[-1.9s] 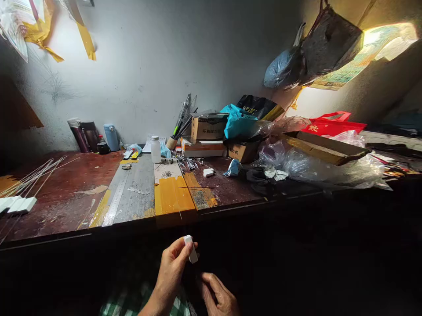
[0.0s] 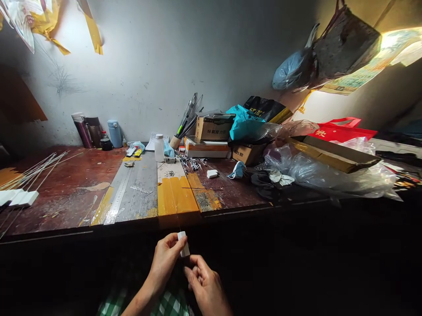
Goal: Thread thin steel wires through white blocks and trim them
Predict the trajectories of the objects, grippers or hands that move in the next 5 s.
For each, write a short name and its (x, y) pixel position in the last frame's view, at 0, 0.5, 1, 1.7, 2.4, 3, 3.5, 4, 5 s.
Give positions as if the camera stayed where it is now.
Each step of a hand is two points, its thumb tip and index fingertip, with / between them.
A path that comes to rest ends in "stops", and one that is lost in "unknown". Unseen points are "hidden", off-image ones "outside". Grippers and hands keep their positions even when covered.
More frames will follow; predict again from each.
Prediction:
white rectangular block: (183, 244) (185, 239) (196, 235) (191, 242) (181, 241) (180, 232) (196, 237) (195, 229) (178, 231)
thin steel wire: (187, 266) (189, 260) (200, 251) (193, 255) (185, 255) (187, 264) (202, 262) (199, 249) (182, 247)
left hand: (188, 236)/(188, 243) (189, 231)/(188, 238) (200, 227)/(198, 233) (195, 233)/(192, 241) (185, 232)/(184, 240) (183, 223)/(186, 226) (200, 231)/(201, 233) (198, 222)/(199, 229) (181, 224)/(182, 229)
right hand: (186, 266)/(182, 267) (187, 261)/(185, 260) (200, 253)/(195, 253) (194, 259)/(190, 267) (185, 256)/(183, 270) unknown

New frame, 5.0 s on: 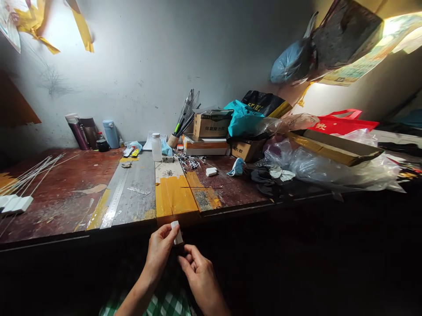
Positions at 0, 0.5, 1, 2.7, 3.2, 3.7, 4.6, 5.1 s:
white rectangular block: (177, 233) (175, 234) (178, 229) (175, 233) (189, 228) (193, 231) (197, 235) (188, 224)
thin steel wire: (181, 248) (180, 255) (182, 248) (184, 259) hidden hidden (197, 242) (189, 232)
left hand: (180, 225)/(181, 230) (177, 225)/(180, 228) (182, 223)/(185, 226) (178, 226)/(181, 227) (192, 229)/(194, 216) (245, 306)/(241, 292) (201, 239)/(201, 243) (192, 226)/(194, 231)
right hand: (181, 255)/(178, 256) (188, 276)/(185, 289) (191, 280)/(189, 295) (192, 276)/(188, 286) (222, 276)/(216, 256) unknown

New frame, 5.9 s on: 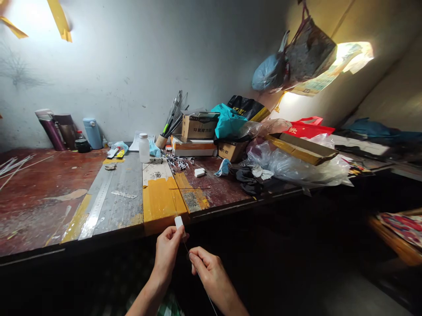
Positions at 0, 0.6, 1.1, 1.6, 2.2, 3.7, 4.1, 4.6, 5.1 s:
white rectangular block: (179, 225) (164, 229) (167, 234) (166, 231) (167, 227) (166, 218) (186, 236) (174, 245) (157, 236)
thin steel wire: (185, 244) (168, 249) (170, 248) (171, 247) (172, 245) (169, 226) (154, 282) (169, 254) (162, 225)
left hand: (185, 225)/(185, 234) (170, 229)/(169, 239) (174, 234)/(172, 245) (172, 231)/(172, 239) (173, 229)/(175, 232) (169, 220)/(174, 218) (187, 240)/(186, 257) (175, 251)/(180, 252) (159, 237)/(159, 252)
right hand: (191, 253)/(189, 265) (175, 261)/(173, 272) (176, 270)/(176, 277) (178, 264)/(177, 274) (180, 268)/(180, 282) (187, 265)/(186, 273) (216, 211)/(205, 201) (194, 211)/(191, 213) (171, 192)/(171, 194)

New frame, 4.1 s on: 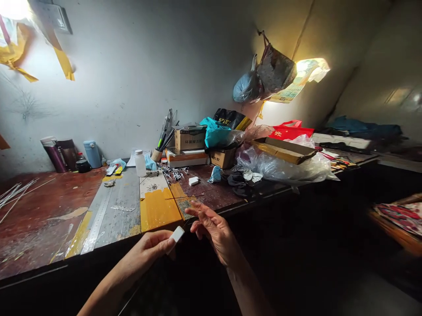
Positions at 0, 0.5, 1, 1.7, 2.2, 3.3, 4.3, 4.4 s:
white rectangular block: (176, 236) (169, 249) (154, 243) (150, 242) (147, 241) (77, 271) stops
thin steel wire: (148, 276) (163, 256) (158, 232) (156, 226) (154, 225) (88, 244) (84, 255) (84, 256)
left hand: (176, 238)/(176, 254) (169, 253)/(175, 256) (155, 243)/(156, 258) (151, 242)/(155, 251) (147, 242)/(153, 243) (80, 267)/(83, 286) (80, 265)/(84, 281) (81, 264)/(85, 279)
right hand: (200, 211)/(192, 205) (184, 215)/(183, 218) (165, 200)/(166, 203) (160, 202)/(164, 203) (157, 200)/(164, 205) (95, 229)/(91, 226) (91, 233)/(88, 230) (91, 233)/(88, 232)

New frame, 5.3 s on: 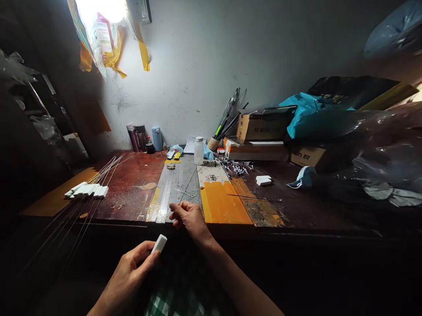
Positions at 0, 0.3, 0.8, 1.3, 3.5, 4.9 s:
white rectangular block: (159, 246) (154, 247) (153, 241) (154, 239) hidden hidden
thin steel wire: (175, 212) (160, 227) (156, 225) (158, 223) (162, 239) (174, 230)
left hand: (160, 251)/(165, 250) (154, 250)/(157, 260) (154, 238)/(157, 251) (155, 235)/(157, 249) (152, 199)/(153, 193) (177, 216)/(178, 221)
right hand: (170, 202)/(172, 213) (172, 200)/(174, 202) (170, 206)/(166, 205) (164, 209)/(161, 204) (259, 277)/(251, 276) (180, 205)/(182, 209)

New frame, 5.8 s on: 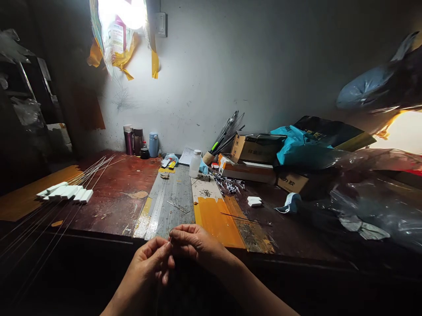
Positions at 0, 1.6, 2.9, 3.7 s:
white rectangular block: hidden hidden (218, 301) (128, 276)
thin steel wire: (165, 255) (177, 253) (217, 268) (138, 249)
left hand: (171, 241)/(171, 251) (178, 262)/(177, 269) (217, 307)/(220, 303) (123, 282)/(130, 271)
right hand: (173, 233)/(172, 238) (174, 234)/(176, 238) (214, 200)/(214, 203) (182, 208)/(184, 208)

